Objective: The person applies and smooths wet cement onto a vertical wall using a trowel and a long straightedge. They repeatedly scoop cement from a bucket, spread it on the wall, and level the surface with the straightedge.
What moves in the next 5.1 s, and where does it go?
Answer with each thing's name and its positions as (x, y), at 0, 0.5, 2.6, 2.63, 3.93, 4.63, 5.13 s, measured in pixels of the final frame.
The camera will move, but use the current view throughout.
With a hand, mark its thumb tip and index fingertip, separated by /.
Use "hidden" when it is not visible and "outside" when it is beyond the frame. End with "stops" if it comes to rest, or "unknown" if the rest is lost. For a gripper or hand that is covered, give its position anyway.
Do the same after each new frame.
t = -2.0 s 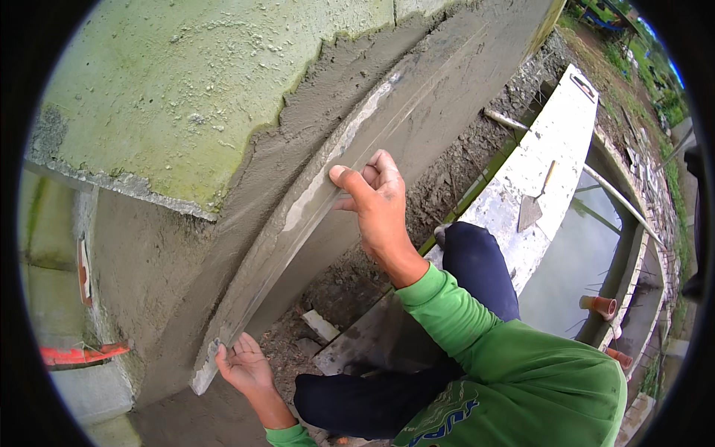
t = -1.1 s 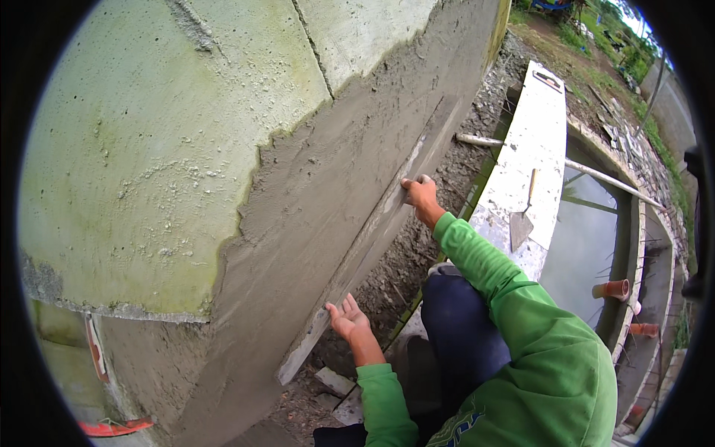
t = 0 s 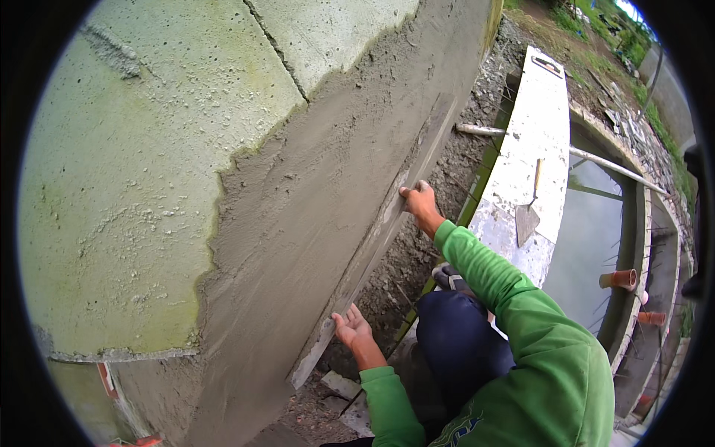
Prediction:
long metal straightedge: (382, 226) (358, 240) (396, 184) (395, 186) (396, 181) (331, 266) (375, 232)
left hand: (330, 314)/(334, 307) (301, 356)/(306, 345) (352, 272)/(357, 269) (349, 275)/(355, 270) (348, 282)/(354, 275) (275, 401)/(278, 392) (313, 356)/(320, 347)
right hand: (400, 188)/(407, 188) (376, 227)/(384, 220) (421, 137)/(427, 144) (419, 137)/(426, 144) (417, 136)/(425, 143) (302, 307)/(316, 295) (386, 201)/(392, 189)

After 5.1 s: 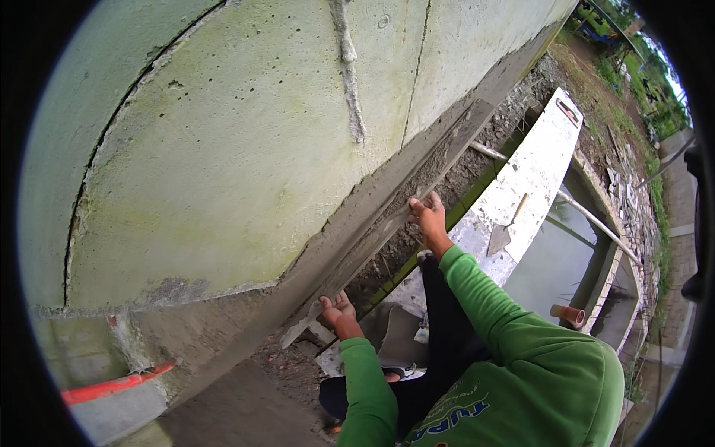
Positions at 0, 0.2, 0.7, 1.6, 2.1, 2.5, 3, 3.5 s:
long metal straightedge: (393, 218) (383, 221) (347, 252) (298, 439) hidden hidden outside outside
left hand: (316, 300)/(322, 294) (304, 300)/(310, 293) (274, 344)/(278, 337) outside/(291, 445) unknown
right hand: (411, 203)/(417, 195) (402, 203)/(408, 196) (333, 277)/(348, 268) (433, 273)/(426, 275) (465, 188)/(464, 191) (454, 222)/(447, 221) (459, 208)/(452, 208) (526, 207)/(526, 206)

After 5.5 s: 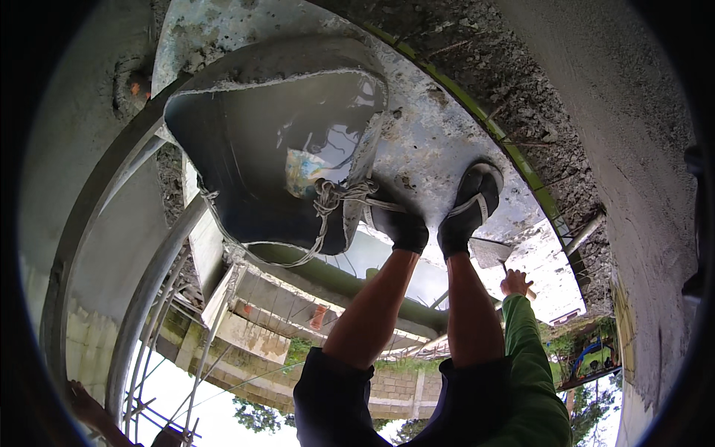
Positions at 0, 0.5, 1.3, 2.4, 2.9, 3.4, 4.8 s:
long metal straightedge: (78, 212) (72, 385) hidden hidden hidden hidden hidden
pointed trowel with wooden handle: (492, 254) (552, 226) hidden (110, 431) (109, 282) (149, 268) (190, 119)
right hand: (505, 281)/(511, 279) (541, 327)/(549, 297) unknown

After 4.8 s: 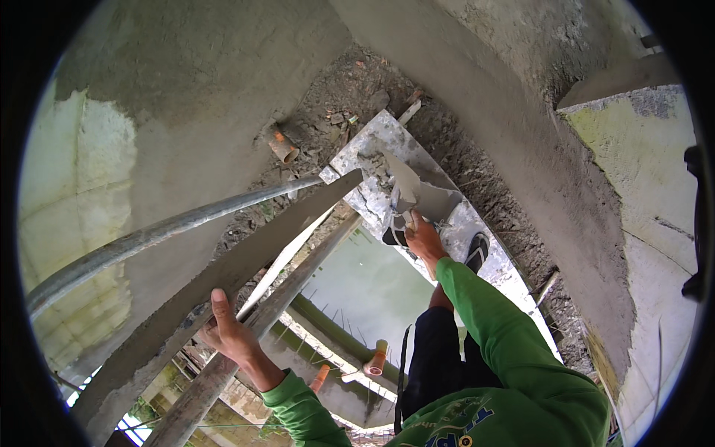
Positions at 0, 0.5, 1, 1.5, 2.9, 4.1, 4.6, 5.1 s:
long metal straightedge: (223, 279) (256, 304) (257, 309) (233, 289) (245, 274) (211, 284) (220, 277) (211, 290)
pointed trowel with wooden handle: (404, 183) (390, 224) (371, 210) (313, 273) (382, 168) (343, 210) (384, 168) (377, 178)
left hand: (215, 292)/(212, 285) (237, 315)/(234, 303) (246, 318)/(241, 306) (240, 300)/(218, 293) (228, 307)/(199, 296) (211, 307)/(177, 295) (213, 309)/(182, 298) (225, 298)/(208, 287)
right hand: (410, 229)/(415, 211) (422, 288)/(419, 263) (407, 252)/(399, 236) (378, 333)/(365, 304) (390, 208)/(394, 190) (389, 282)/(381, 250) (399, 232)/(402, 212) (404, 271)/(405, 247)

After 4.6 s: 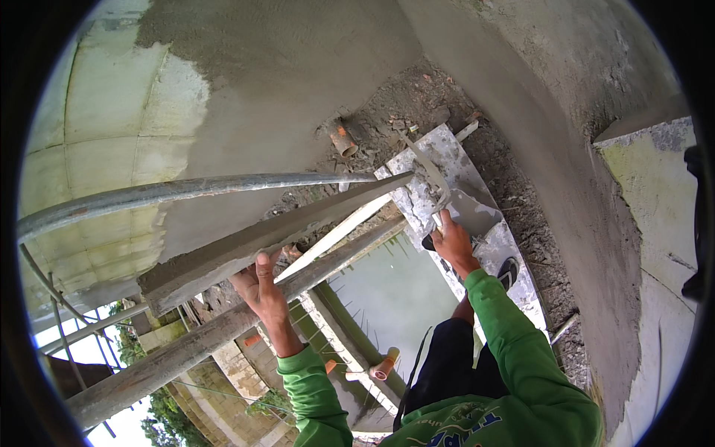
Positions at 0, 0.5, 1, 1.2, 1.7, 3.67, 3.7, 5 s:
long metal straightedge: (274, 235) (263, 242) (276, 229) (275, 225) (286, 218) (287, 216) (287, 217) (264, 221)
pointed trowel with wooden handle: (431, 175) (425, 179) (354, 238) (385, 224) (373, 251) (463, 195) (469, 199) (606, 176)
left hand: (261, 259)/(232, 246) (274, 252)/(261, 239) (299, 242)/(287, 226) (294, 234)/(285, 217) (287, 227)/(287, 204) (247, 241)/(236, 234) (245, 242)/(233, 238) (254, 241)/(238, 243)
right hand: (436, 235)/(441, 218) (435, 266)/(439, 244) (410, 331)/(411, 308) (429, 329)/(430, 301) (472, 358)/(466, 331) (455, 258)/(466, 242) (458, 257)/(470, 240) (608, 243)/(617, 219)

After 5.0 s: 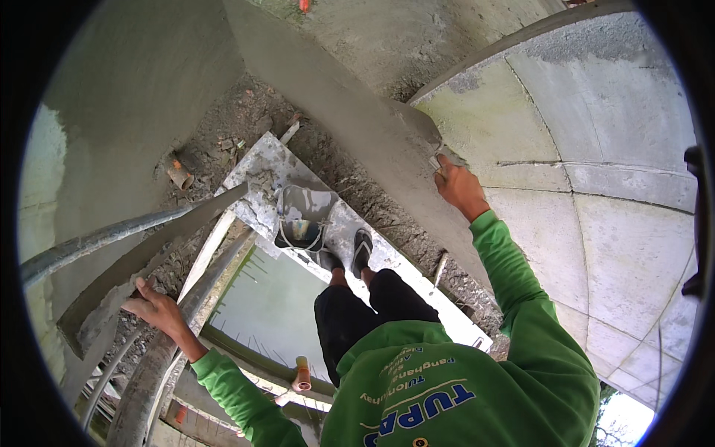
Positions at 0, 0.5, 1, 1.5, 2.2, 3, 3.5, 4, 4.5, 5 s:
left hand: (138, 281)/(124, 291) (141, 277)/(125, 282) (143, 276)/(126, 281) (141, 276)/(124, 282) (142, 275)/(131, 275) stops
right hand: (439, 177)/(442, 158) (452, 168)/(449, 149) (458, 163)/(454, 146) (458, 159)/(454, 142) (453, 153)/(449, 140) (452, 153)/(448, 139) (453, 157)/(450, 143) (448, 154)/(448, 141) (457, 165)/(458, 157) (454, 167)/(454, 157)

